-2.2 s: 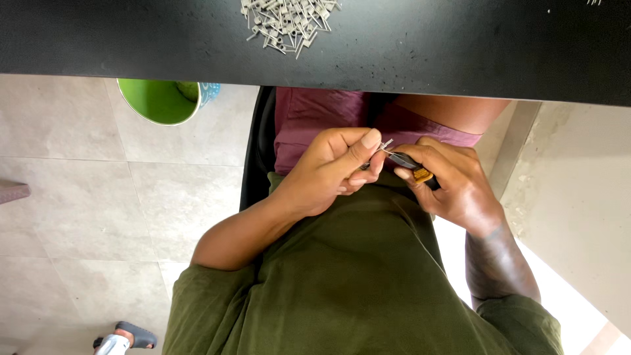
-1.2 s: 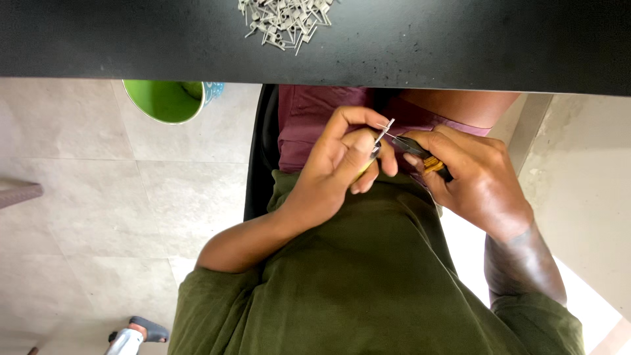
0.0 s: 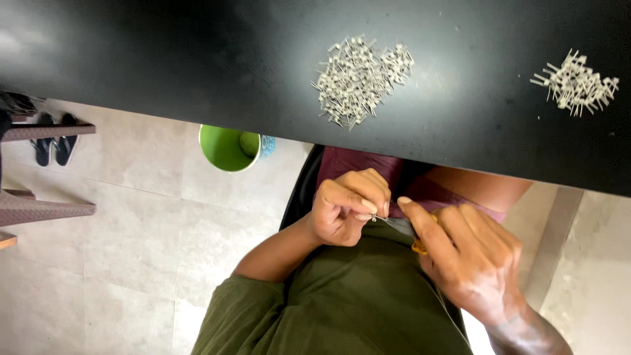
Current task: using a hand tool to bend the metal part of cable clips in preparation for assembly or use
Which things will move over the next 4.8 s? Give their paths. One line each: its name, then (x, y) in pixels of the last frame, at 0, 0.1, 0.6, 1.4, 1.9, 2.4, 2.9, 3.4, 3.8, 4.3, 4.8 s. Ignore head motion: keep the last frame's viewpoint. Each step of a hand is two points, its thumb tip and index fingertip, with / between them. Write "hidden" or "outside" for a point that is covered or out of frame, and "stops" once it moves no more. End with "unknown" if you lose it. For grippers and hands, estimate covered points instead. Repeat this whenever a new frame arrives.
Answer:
yellow and black pliers: (416, 239) (412, 240) (417, 226) (419, 228) (419, 231) (429, 241) (413, 241) (410, 242) (407, 249) (401, 263) (433, 269)
small yellow-handled screwdriver: (374, 217) (369, 216) (367, 225) (374, 226) (376, 229) (377, 234) (377, 229) (375, 230) (362, 238) (358, 269) (358, 215)
small metal wire clip: (377, 217) (372, 217) (365, 227) (372, 229) (374, 230) (377, 228) (378, 226) (377, 226) (366, 234) (364, 266) (370, 231)
left hand: (366, 211)/(373, 208) (362, 209)/(370, 210) (365, 210)/(366, 221) (373, 213)/(370, 217) (375, 214)/(375, 224) (375, 227)/(372, 223) (375, 219)/(372, 219) (374, 219)/(372, 220) (357, 226)/(362, 229) (357, 261)/(360, 263) (372, 222)/(377, 229)
right hand: (422, 226)/(405, 199) (411, 237)/(400, 200) (423, 206)/(392, 190) (421, 204)/(394, 191) (421, 206)/(394, 197) (431, 225)/(417, 202) (428, 223)/(400, 205) (429, 224)/(396, 207) (407, 234)/(387, 215) (417, 233)/(385, 235) (422, 244)/(420, 237)

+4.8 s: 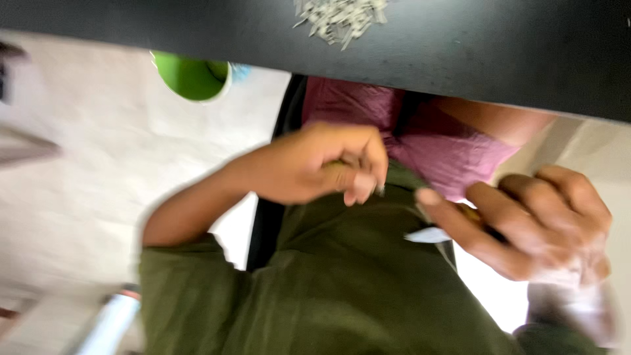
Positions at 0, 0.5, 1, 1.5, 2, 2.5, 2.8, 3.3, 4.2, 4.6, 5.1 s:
yellow and black pliers: (444, 230) (396, 183) (390, 178) (396, 184) (397, 185) (439, 191) (490, 198) outside (560, 19) (448, 16) (484, 30)
small yellow-handled screwdriver: (353, 170) (346, 155) (347, 160) (355, 154) (356, 157) (370, 164) hidden hidden (395, 130) (392, 127) (394, 133)
small metal wire clip: (367, 186) (372, 147) (378, 148) (380, 153) (378, 157) (376, 169) (436, 128) outside hidden hidden hidden
left hand: (373, 181)/(377, 185) (374, 137)/(362, 150) (372, 140)/(362, 146) (369, 144)/(357, 149) (365, 149)/(354, 154) (374, 160)/(367, 167) (496, 81)/(477, 121) (510, 2)/(490, 32) (415, 125)/(410, 136) (414, 123)/(407, 134) (414, 130)/(411, 140)
right hand: (431, 197)/(431, 193) (378, 187)/(375, 160) (370, 180)/(370, 161) (375, 182)/(377, 165) (375, 184)/(377, 166) (416, 195)/(408, 168) (465, 199)/(460, 168) (606, 195)/(615, 170) outside outside outside

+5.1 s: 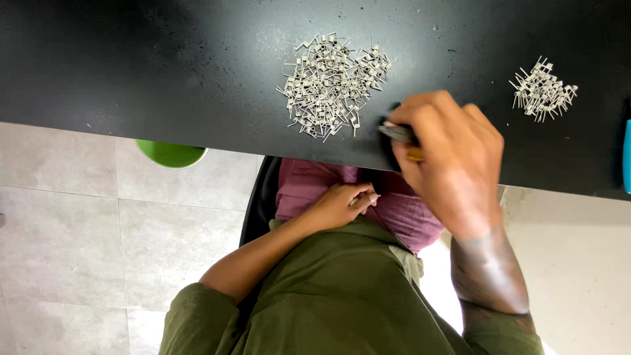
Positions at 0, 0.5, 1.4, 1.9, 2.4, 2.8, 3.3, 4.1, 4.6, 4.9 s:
yellow and black pliers: (411, 146) (488, 239) (418, 236) (397, 236) (399, 235) (408, 235) (403, 234) (413, 260) (425, 296) (424, 291)
small yellow-handled screwdriver: (359, 199) (395, 217) (367, 219) (358, 217) (365, 209) (361, 220) (373, 218) (380, 279) (385, 320) (390, 323)
small metal wire clip: hidden (446, 199) (393, 211) (382, 208) (381, 204) (388, 213) (383, 206) (388, 269) (392, 318) (396, 317)
left hand: (375, 197)/(374, 205) (411, 224)/(433, 196) (386, 223)/(391, 206) (376, 221)/(379, 211) (368, 212)/(378, 203) (378, 216)/(381, 219) (375, 214)/(377, 220) (390, 234)/(389, 245) (396, 315)/(377, 335) (403, 316)/(372, 353)
right hand: (405, 124)/(398, 119) (443, 222)/(454, 213) (402, 238)/(407, 210) (381, 236)/(381, 212) (381, 233)/(381, 214) (386, 233)/(387, 217) (383, 233)/(382, 220) (392, 258)/(391, 241) (425, 275)/(407, 277) (410, 262)/(413, 269)

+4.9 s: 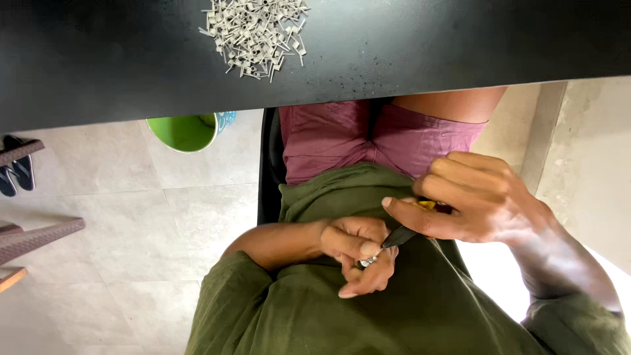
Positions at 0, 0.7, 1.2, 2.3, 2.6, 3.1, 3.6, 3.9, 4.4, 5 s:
yellow and black pliers: (412, 224) (403, 179) (409, 178) (410, 173) (417, 167) (413, 177) (379, 200) (361, 201) (371, 190) (370, 190)
small yellow-handled screwdriver: (366, 261) (352, 164) (352, 161) (359, 165) (360, 163) (363, 157) (324, 187) (308, 188) (321, 200) (329, 195)
small metal wire clip: (376, 254) (379, 148) (383, 147) (374, 152) (373, 141) (371, 158) (331, 185) (313, 187) (318, 203) (325, 200)
left hand: (373, 252)/(353, 293) (366, 141)/(378, 160) (370, 142)/(377, 155) (366, 138)/(380, 156) (353, 150)/(368, 138) (353, 159)/(353, 154) (315, 185)/(327, 180) (300, 185)/(307, 185) (318, 188)/(319, 194) (327, 177)/(329, 193)
right hand: (395, 195)/(395, 202) (384, 173)/(382, 147) (387, 174)/(386, 155) (392, 168)/(384, 159) (403, 158)/(397, 153) (410, 149)/(400, 148) (380, 180)/(359, 156) (374, 180)/(340, 159) (368, 163)/(336, 154) (366, 162)/(337, 155)

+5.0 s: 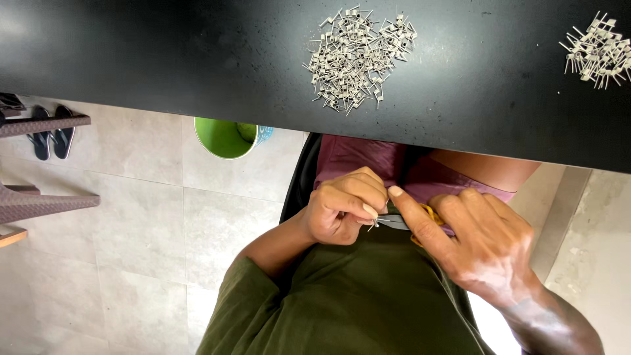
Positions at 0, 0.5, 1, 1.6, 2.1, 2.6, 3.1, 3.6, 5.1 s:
yellow and black pliers: (418, 224) (418, 236) (408, 237) (401, 244) (398, 257) (416, 246) (407, 225) (403, 222) (438, 229)
small yellow-handled screwdriver: (375, 222) (375, 229) (373, 228) (354, 237) (351, 265) (348, 212) (363, 193) (361, 202) (378, 206)
small metal wire clip: (373, 225) (374, 225) (375, 223) (360, 229) (360, 255) (371, 225) (368, 185) (374, 193) (366, 204)
left hand: (376, 205)/(376, 220) (377, 222)/(371, 218) (370, 220)/(368, 218) (350, 225)/(353, 226) (350, 257)/(353, 257) (364, 231)/(366, 228) (386, 179)/(377, 189) (381, 187)/(372, 192) (384, 203)/(374, 208)
right hand: (419, 199)/(394, 188) (432, 216)/(404, 197) (412, 223)/(394, 199) (406, 228)/(383, 211) (409, 223)/(382, 227) (420, 225)/(397, 214) (391, 227)/(390, 206) (386, 222)/(389, 204) (421, 234)/(416, 205)

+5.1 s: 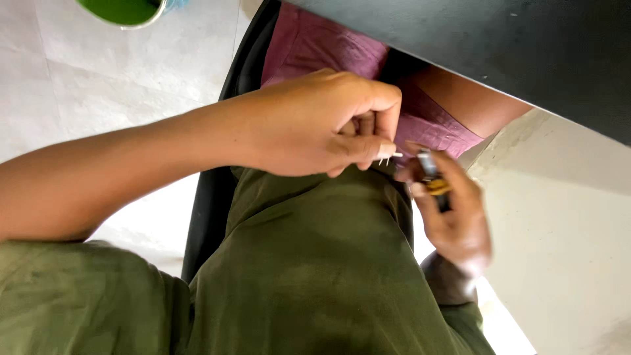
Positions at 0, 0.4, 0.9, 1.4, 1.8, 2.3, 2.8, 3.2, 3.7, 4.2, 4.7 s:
yellow and black pliers: (435, 183) (463, 199) (629, 219) outside (500, 28) outside (566, 213) (526, 193) (418, 168) (403, 164) (405, 165)
small yellow-handled screwdriver: (383, 155) (380, 152) (377, 150) (376, 149) (377, 160) (386, 165) (434, 160) (422, 172) (371, 137) (364, 134) (370, 120)
small metal wire clip: (384, 161) (522, 112) outside hidden hidden hidden hidden hidden hidden hidden hidden
small metal wire clip: outside outside outside outside hidden hidden hidden (495, 180) (417, 129) (401, 124) (402, 122)
left hand: (392, 152)/(375, 157) (622, 58)/(593, 79) outside (393, 157)/(386, 167) (399, 172)/(386, 176) (421, 179)/(404, 185) (459, 177)/(501, 140) (439, 191)/(475, 160) (396, 145)/(400, 129) (387, 139)/(387, 128) (383, 125)/(392, 109)
right hand: (411, 187)/(412, 148) (439, 199)/(438, 158) (602, 204)/(617, 178) outside outside (629, 35)/(616, 44) (510, 175)/(526, 169) (464, 170)/(508, 172) (394, 162)/(402, 135) (384, 157)/(389, 131) (385, 157)/(384, 133)

